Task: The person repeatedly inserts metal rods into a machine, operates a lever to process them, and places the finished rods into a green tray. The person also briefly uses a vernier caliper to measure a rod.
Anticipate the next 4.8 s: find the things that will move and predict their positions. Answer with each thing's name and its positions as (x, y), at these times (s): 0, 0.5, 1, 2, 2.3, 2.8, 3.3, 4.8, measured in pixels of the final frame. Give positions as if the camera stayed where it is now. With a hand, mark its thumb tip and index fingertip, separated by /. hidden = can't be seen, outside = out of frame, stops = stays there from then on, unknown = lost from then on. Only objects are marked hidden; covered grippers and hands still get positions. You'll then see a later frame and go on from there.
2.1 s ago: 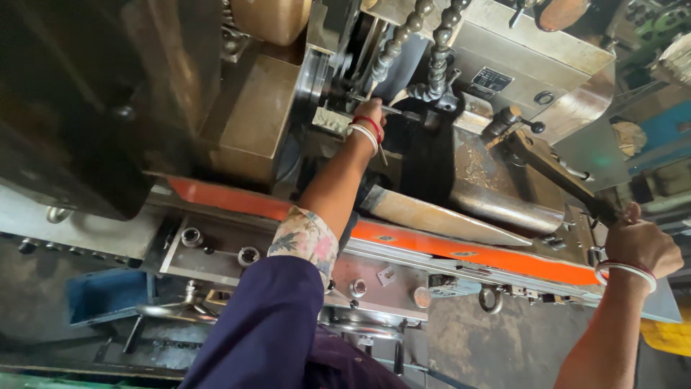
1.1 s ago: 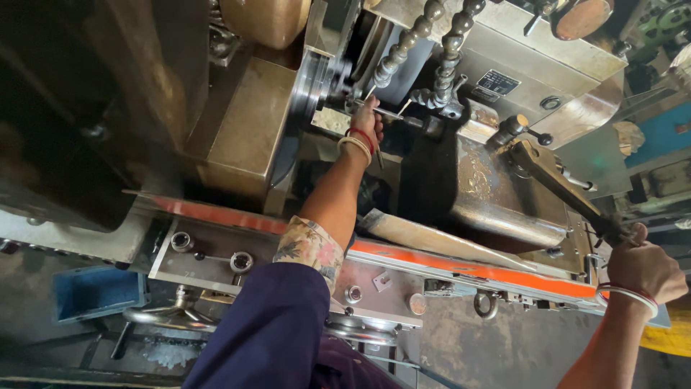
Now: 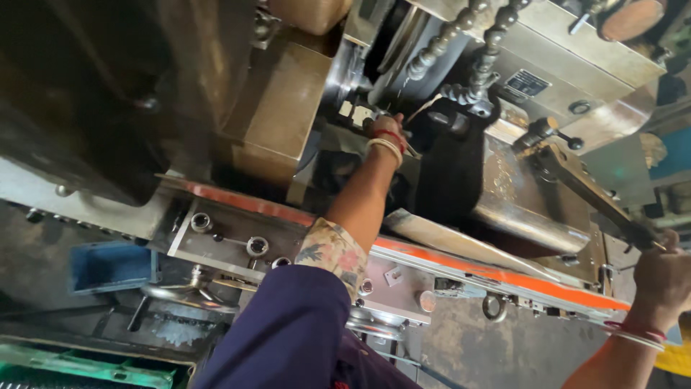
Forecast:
steel rod: (397, 125) (399, 113) (398, 109) (150, 195) (40, 309) (1, 368) outside hidden
steel rod: (410, 149) (404, 109) (409, 105) hidden hidden hidden hidden hidden
small metal drive clamp: (369, 117) (367, 103) (366, 106) (131, 212) outside outside outside outside
left hand: (390, 107)/(394, 107) (385, 88)/(388, 86) (385, 85)/(387, 82) (195, 199)/(174, 183) (46, 284)/(61, 293) outside/(5, 363) outside outside
right hand: (668, 240)/(657, 257) (676, 239)/(661, 260) (657, 254)/(655, 289) (209, 258)/(207, 225) (171, 283)/(176, 270) (37, 345)/(59, 364) outside outside

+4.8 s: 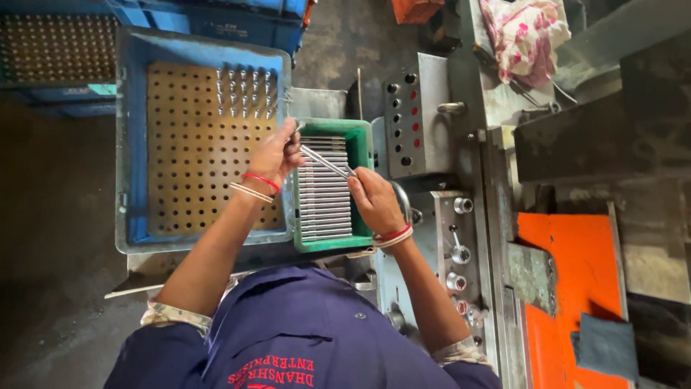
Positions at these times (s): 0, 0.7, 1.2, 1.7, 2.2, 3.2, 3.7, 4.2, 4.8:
steel rod: (324, 161) (364, 206) (371, 212) (370, 219) (391, 209) (559, 241) (648, 340) (592, 348) hidden
small metal drive clamp: (294, 140) (371, 171) (358, 195) (359, 197) (382, 196) (592, 227) outside hidden hidden
small metal key wrench: (352, 173) (372, 224) (382, 227) (379, 233) (448, 354) outside hidden hidden hidden
left hand: (292, 123)/(296, 141) (374, 164)/(381, 170) (384, 197)/(373, 210) (382, 203)/(368, 217) (407, 200)/(397, 210) (609, 223)/(604, 227) outside (634, 365)/(629, 362) (629, 368)/(622, 364)
right hand: (350, 179)/(357, 185) (361, 228)/(373, 224) (384, 237)/(386, 230) (381, 244)/(378, 249) (403, 245)/(394, 272) outside outside outside outside

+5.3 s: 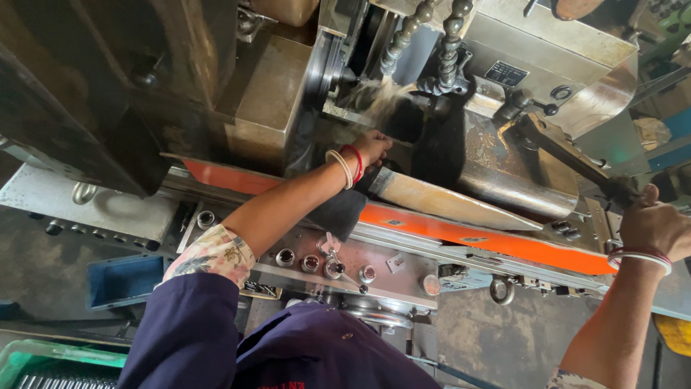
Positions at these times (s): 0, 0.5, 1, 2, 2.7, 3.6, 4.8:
long dark tailstock lever: (570, 158) (572, 160) (576, 162) (577, 165) (584, 162) (572, 164) hidden
steel rod: (389, 89) (389, 89) (399, 94) (397, 94) (403, 119) (386, 96) (119, 226)
steel rod: hidden hidden (396, 138) (392, 136) (405, 130) (394, 90) hidden
small metal drive clamp: hidden hidden (366, 86) (366, 86) (367, 103) (355, 96) hidden
left hand: (397, 140)/(393, 142) (397, 128)/(396, 132) (400, 75)/(402, 91) (381, 68)/(392, 80) (389, 88)/(392, 91) (366, 75)/(368, 75) (112, 215)/(112, 211)
right hand: (653, 191)/(649, 213) (653, 191)/(648, 217) (656, 197)/(655, 227) (664, 207)/(658, 232) (665, 203)/(657, 224) (656, 213)/(661, 249) (219, 267)/(215, 233)

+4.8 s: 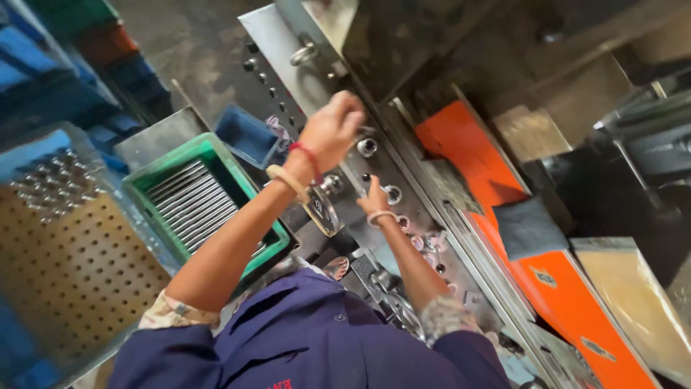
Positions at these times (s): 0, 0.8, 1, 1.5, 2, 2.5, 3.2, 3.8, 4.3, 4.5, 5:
steel rod: (352, 121) (250, 169) (245, 163) (174, 184) (172, 180) (172, 180) hidden hidden hidden hidden hidden
steel rod: hidden hidden hidden hidden hidden (34, 185) (165, 224) (219, 258) (214, 256) (217, 259) (219, 261)
small metal drive clamp: hidden (236, 159) (214, 160) (84, 212) hidden hidden (130, 213) (188, 229) (196, 239) (196, 244) (214, 204)
small metal key wrench: hidden hidden hidden hidden (194, 190) (213, 204) (191, 227) (234, 265) (218, 272) (227, 268) hidden
left hand: (360, 111)/(356, 106) (259, 148)/(259, 165) (231, 154)/(230, 172) (96, 193)/(99, 206) (101, 190)/(104, 189) (50, 199)/(52, 202) (109, 194)/(136, 214) (209, 219)/(201, 212) (219, 227)/(228, 239) (225, 232)/(229, 249) (211, 194)/(218, 200)
right hand: (352, 194)/(367, 166) (247, 179)/(258, 184) (250, 169)/(264, 180) (184, 179)/(179, 174) (195, 194)/(192, 190) (216, 207)/(215, 204) (192, 235)/(207, 235) (233, 264)/(244, 267) (229, 278)/(223, 270) (235, 278)/(238, 275) (272, 248)/(292, 270)

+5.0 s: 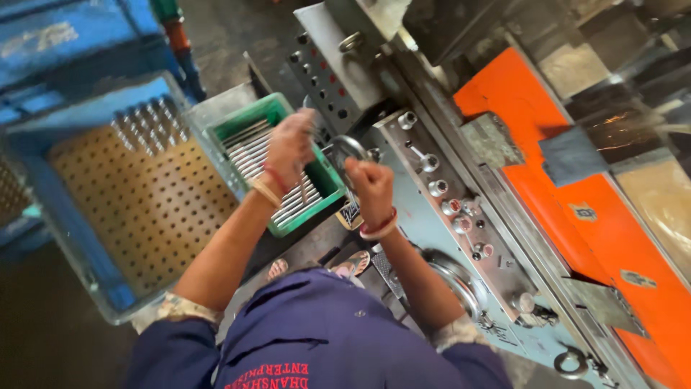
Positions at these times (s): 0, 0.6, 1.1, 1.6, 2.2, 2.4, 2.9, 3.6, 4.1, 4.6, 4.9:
steel rod: hidden hidden hidden hidden (640, 126) (640, 126) (640, 126) (640, 126) (633, 134) (633, 139) (635, 139)
steel rod: (302, 178) (302, 160) (575, 98) (580, 151) (563, 179) (565, 177) (570, 173) (578, 168) (598, 168) stops
small metal drive clamp: (307, 121) (305, 132) (622, 62) (628, 117) hidden hidden hidden hidden hidden hidden hidden
left hand: (303, 114)/(308, 121) (306, 116)/(308, 116) (637, 53)/(633, 57) (640, 126)/(637, 128) (605, 178)/(599, 179) (603, 179)/(599, 179) (600, 181)/(595, 181) (648, 144)/(640, 148) (641, 116)/(638, 123) (640, 119)/(639, 131) (635, 110)/(642, 127)
right hand: (351, 165)/(364, 190) (438, 326)/(444, 337) outside outside outside outside outside outside outside outside outside

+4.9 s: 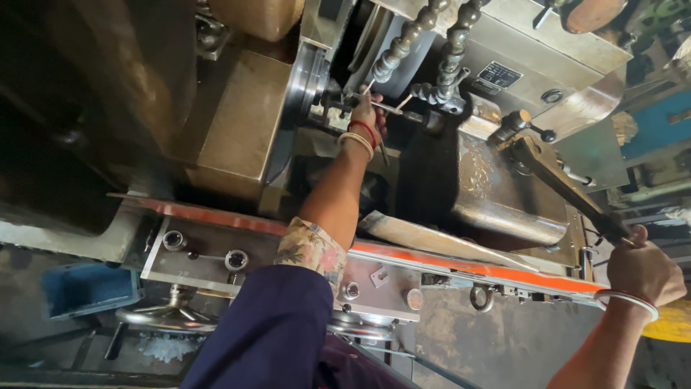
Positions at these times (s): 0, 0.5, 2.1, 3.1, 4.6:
steel rod: (387, 108) (378, 121) (375, 114) (377, 138) outside
steel rod: (383, 151) (388, 147) (377, 104) (383, 106) hidden
small metal drive clamp: (348, 99) (350, 105) (335, 117) (346, 112) outside
left hand: (366, 79)/(384, 90) (356, 88)/(368, 90) (349, 86)/(362, 85) (390, 116)/(383, 103) outside
right hand: (641, 229)/(634, 255) (628, 241)/(627, 267) (628, 238)/(624, 257) (558, 284)/(580, 270) outside

